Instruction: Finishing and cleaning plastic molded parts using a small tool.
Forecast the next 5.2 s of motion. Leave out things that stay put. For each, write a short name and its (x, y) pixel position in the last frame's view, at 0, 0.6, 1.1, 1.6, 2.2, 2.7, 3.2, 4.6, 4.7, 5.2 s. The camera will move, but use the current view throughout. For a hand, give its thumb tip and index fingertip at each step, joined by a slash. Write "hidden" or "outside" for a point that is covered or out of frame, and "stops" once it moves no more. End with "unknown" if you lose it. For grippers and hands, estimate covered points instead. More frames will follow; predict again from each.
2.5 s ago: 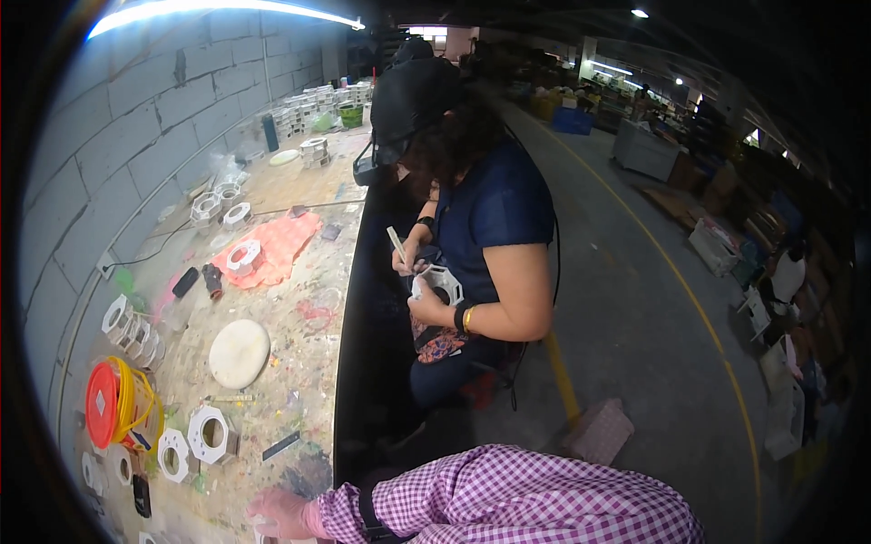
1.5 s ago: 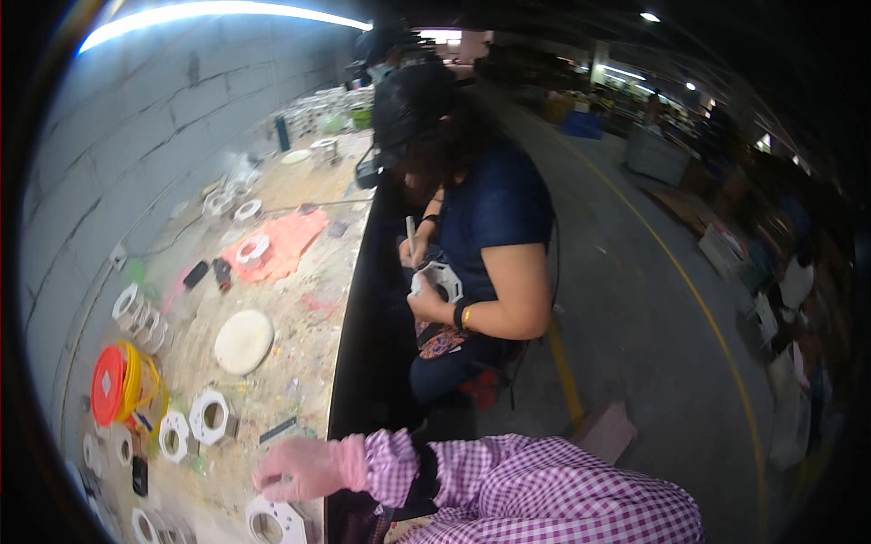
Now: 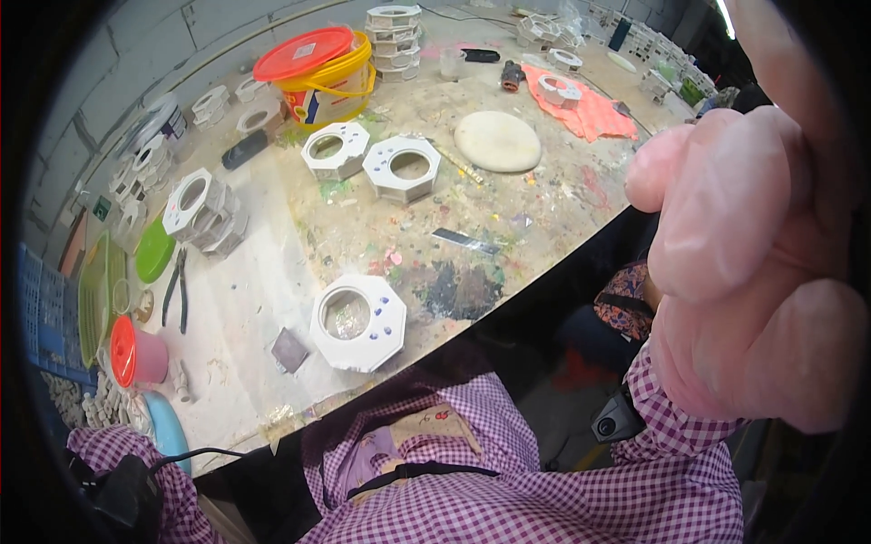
small gray sanding pad: (288, 351) (288, 351) (288, 351) (288, 351) (288, 351) (288, 351) (288, 351) (268, 359) (266, 361) (285, 335)

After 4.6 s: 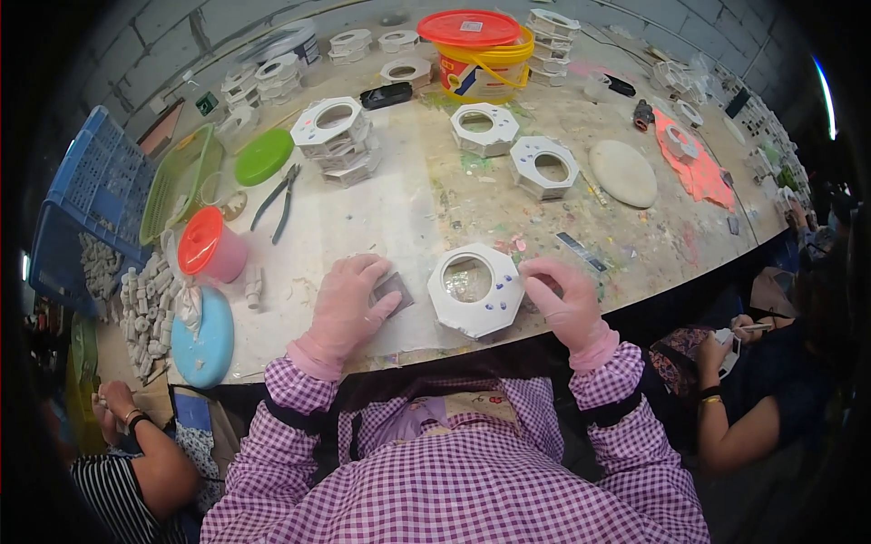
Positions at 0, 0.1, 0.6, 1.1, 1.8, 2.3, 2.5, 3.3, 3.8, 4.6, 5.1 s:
white octagonal plastic box with round window and blue dots: (476, 290) (476, 290) (472, 290) (473, 289) (465, 303) (470, 307) (467, 301) (460, 298) stops
small gray sanding pad: (392, 294) (392, 296) (425, 281) (434, 288) (395, 281) (427, 311) (427, 309) (427, 283) (419, 310) stops
left hand: (387, 300)/(381, 271) (388, 298)/(383, 273) (434, 283)/(425, 272) (437, 285)/(430, 275) (397, 277)/(393, 260) (433, 308)/(422, 288) (428, 310)/(415, 287) (427, 290)/(420, 268) (423, 306)/(418, 292) (426, 300)/(429, 288) (422, 321)/(423, 309)
right hand: (528, 284)/(522, 270) (520, 289)/(519, 267) (487, 288)/(494, 256) (484, 289)/(497, 256) (497, 320)/(513, 286) (499, 321)/(509, 292) (509, 320)/(509, 290) (452, 333)/(459, 275) (454, 325)/(461, 274) (457, 320)/(463, 277) (480, 296)/(466, 273)

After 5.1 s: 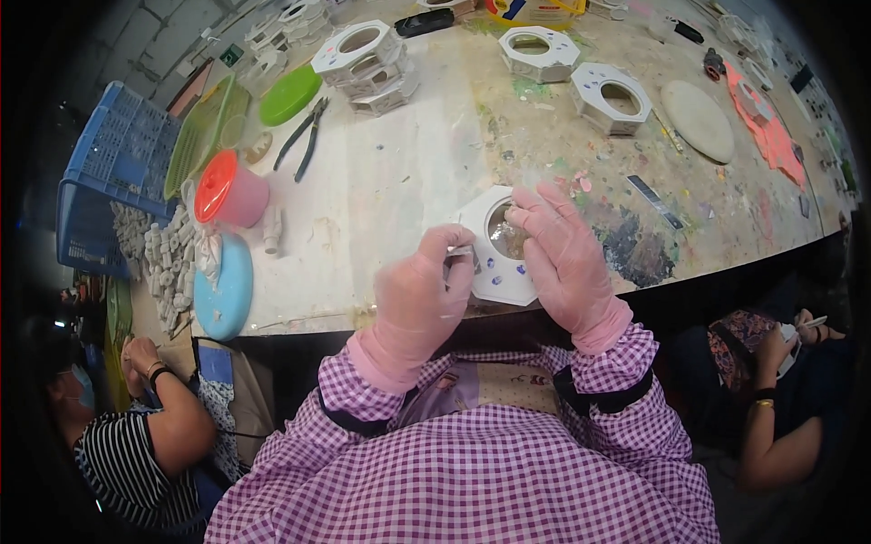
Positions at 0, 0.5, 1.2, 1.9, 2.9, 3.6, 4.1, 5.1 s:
small gray sanding pad: (460, 258) (475, 297) (500, 275) (507, 255) (529, 254) (550, 271) (524, 291) (524, 358)
left hand: (461, 270)/(462, 255) (482, 289)/(480, 275) (490, 270)/(495, 255) (500, 273)/(504, 253) (521, 269)/(518, 250) (546, 279)/(542, 263) (521, 292)/(521, 273) (527, 352)/(524, 325)
right hand: (533, 244)/(517, 213) (535, 243)/(518, 214) (536, 237)/(520, 213) (535, 242)/(519, 210) (550, 230)/(536, 196) (554, 223)/(536, 194) (545, 227)/(529, 203) (526, 354)/(529, 342)

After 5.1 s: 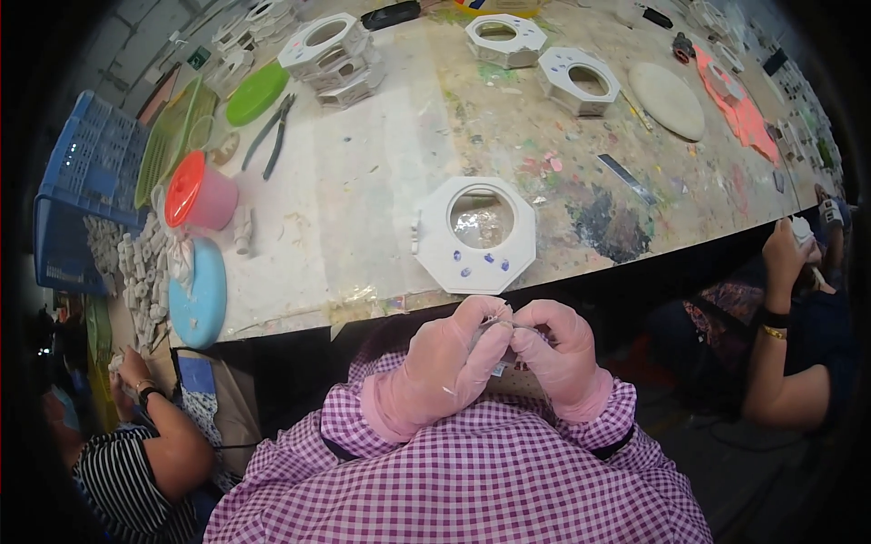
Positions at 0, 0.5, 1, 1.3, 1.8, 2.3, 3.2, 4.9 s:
small gray sanding pad: (506, 340) (529, 317) (575, 280) (537, 279) (526, 229) (554, 210) (489, 265) (520, 251)
left hand: (509, 334)/(504, 307) (521, 340)/(522, 320) (499, 322)/(497, 310) (483, 298)/(482, 283) (488, 295)/(483, 285) (496, 293)/(483, 277) (468, 290)/(470, 281) (473, 286)/(472, 278)
right hand: (508, 336)/(510, 325) (534, 307)/(533, 299) (585, 263)/(573, 248) (539, 256)/(538, 235) (524, 224)/(525, 217) (539, 202)/(549, 188) (487, 266)/(474, 253) (499, 246)/(507, 239)

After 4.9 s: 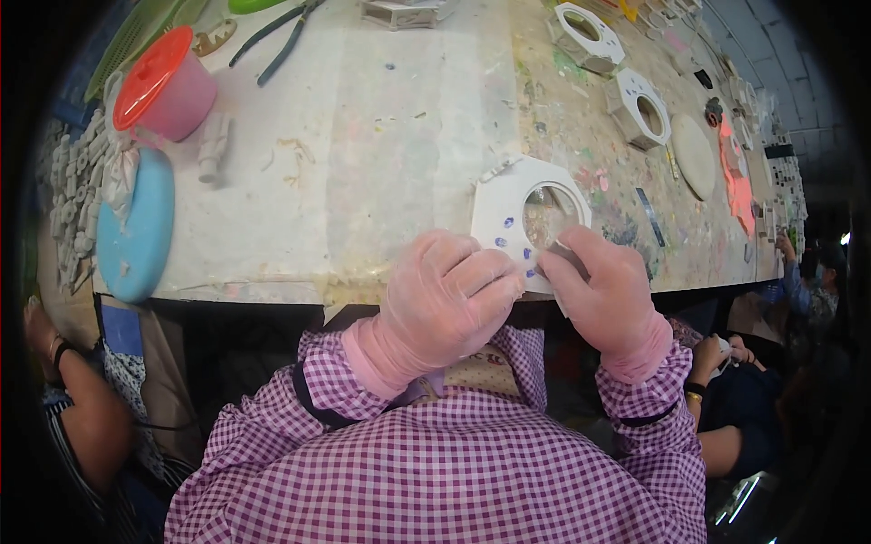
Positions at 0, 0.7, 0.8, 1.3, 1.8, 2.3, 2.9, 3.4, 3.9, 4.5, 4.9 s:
small gray sanding pad: (562, 264) (529, 231) (549, 239) (539, 232) (548, 224) (556, 207) (578, 194) (534, 208) (535, 192) (536, 180) (558, 172)
right hand: (543, 253)/(550, 246) (530, 248)/(532, 229) (539, 247)/(543, 231) (539, 242)/(543, 227) (532, 235)/(542, 224) (532, 221)/(544, 210) (556, 203)/(563, 187) (553, 222)/(541, 199) (550, 212)/(536, 188) (557, 201)/(541, 179) (572, 178)/(561, 158)

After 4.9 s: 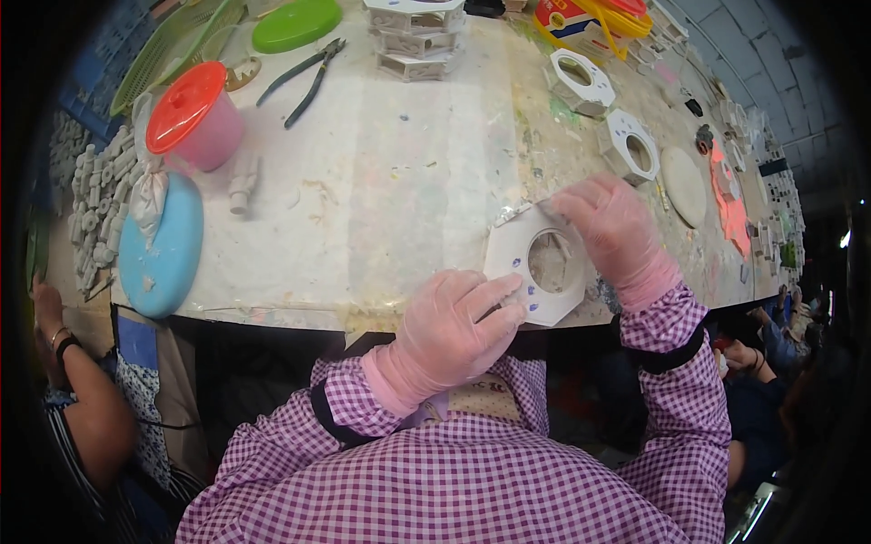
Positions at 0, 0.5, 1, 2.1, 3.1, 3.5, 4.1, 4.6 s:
small gray sanding pad: (553, 214) (546, 215) (562, 229) (538, 235) (545, 219) (576, 204) (572, 290) (598, 292)
left hand: (505, 319)/(518, 310) (504, 320)/(520, 308) (504, 320)/(519, 308) (505, 321)/(519, 308) (504, 321)/(521, 307) (502, 318)/(516, 309) (488, 316)/(513, 306) (491, 316)/(515, 307)
right hand: (565, 218)/(554, 201) (562, 223)/(552, 205) (575, 223)/(563, 209) (532, 214)/(553, 215) (554, 229)/(549, 212) (584, 210)/(580, 192) (576, 286)/(569, 266) (593, 271)/(599, 271)

